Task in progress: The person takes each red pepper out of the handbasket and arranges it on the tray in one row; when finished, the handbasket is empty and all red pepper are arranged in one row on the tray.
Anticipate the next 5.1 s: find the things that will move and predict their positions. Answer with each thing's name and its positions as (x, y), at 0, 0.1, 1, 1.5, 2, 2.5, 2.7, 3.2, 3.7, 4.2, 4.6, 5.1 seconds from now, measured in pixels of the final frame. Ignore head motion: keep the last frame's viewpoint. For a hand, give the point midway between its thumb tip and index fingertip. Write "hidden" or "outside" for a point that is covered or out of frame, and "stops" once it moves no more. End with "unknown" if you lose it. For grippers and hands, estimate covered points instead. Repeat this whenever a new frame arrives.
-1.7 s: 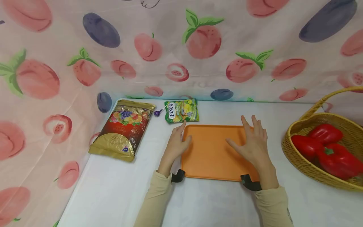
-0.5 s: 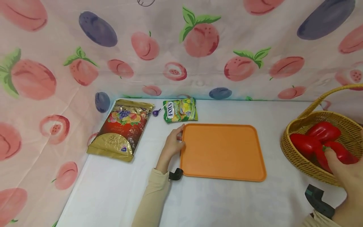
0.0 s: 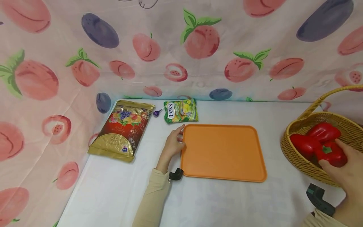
red bell pepper: (331, 154) (332, 154) (331, 153) (329, 137) (293, 125) (262, 123) (253, 123) (240, 124) (231, 125) (220, 126) (209, 126) (200, 127)
right hand: (336, 150) (335, 150) (337, 149) (341, 138) (301, 124) (267, 121) (258, 121) (244, 122) (235, 124) (224, 124) (212, 124) (202, 125)

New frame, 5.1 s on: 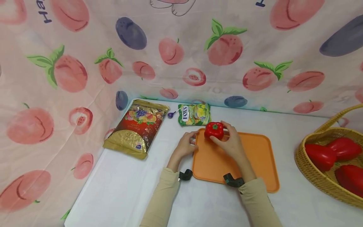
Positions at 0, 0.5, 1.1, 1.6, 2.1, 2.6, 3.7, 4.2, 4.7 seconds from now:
right hand: (217, 129) (213, 129) (211, 128) (211, 128) (220, 126) (246, 122) (314, 128) (330, 136) (336, 144)

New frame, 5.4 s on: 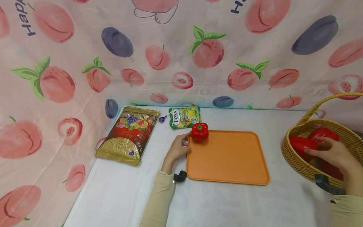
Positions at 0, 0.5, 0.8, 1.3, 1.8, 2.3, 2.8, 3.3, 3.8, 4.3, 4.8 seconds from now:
red bell pepper: (303, 147) (304, 146) (304, 145) (303, 143) (304, 139) (306, 138) (304, 135) (307, 128) (277, 120) (274, 120) (270, 120)
right hand: (313, 144) (310, 145) (312, 142) (314, 137) (313, 135) (314, 134) (309, 131) (314, 126) (286, 118) (282, 118) (275, 118)

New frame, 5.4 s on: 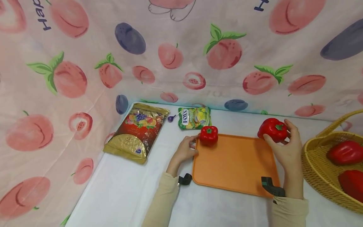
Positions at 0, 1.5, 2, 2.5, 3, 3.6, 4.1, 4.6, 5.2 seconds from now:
red bell pepper: (273, 131) (236, 134) (231, 135) (229, 135) stops
right hand: (275, 127) (237, 132) (232, 133) (230, 134) (229, 134) (229, 134) (232, 133) (244, 129) (276, 129)

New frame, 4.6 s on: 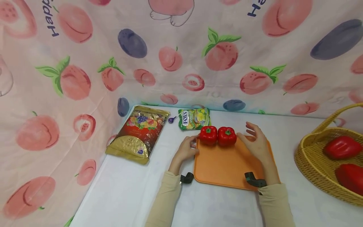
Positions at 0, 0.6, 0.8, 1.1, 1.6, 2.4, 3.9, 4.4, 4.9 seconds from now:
right hand: (243, 128) (272, 127) (281, 126) (298, 125) (329, 129) (355, 137) unknown

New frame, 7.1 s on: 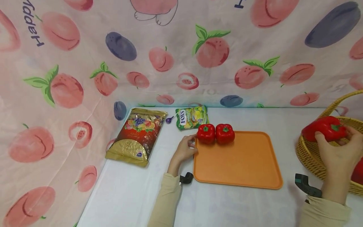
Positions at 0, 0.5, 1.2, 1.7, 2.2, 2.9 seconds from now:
red bell pepper: (324, 129) (309, 125) (273, 123) (260, 125) (252, 128) (245, 131)
right hand: (334, 130) (317, 124) (279, 122) (265, 124) (256, 127) (250, 130)

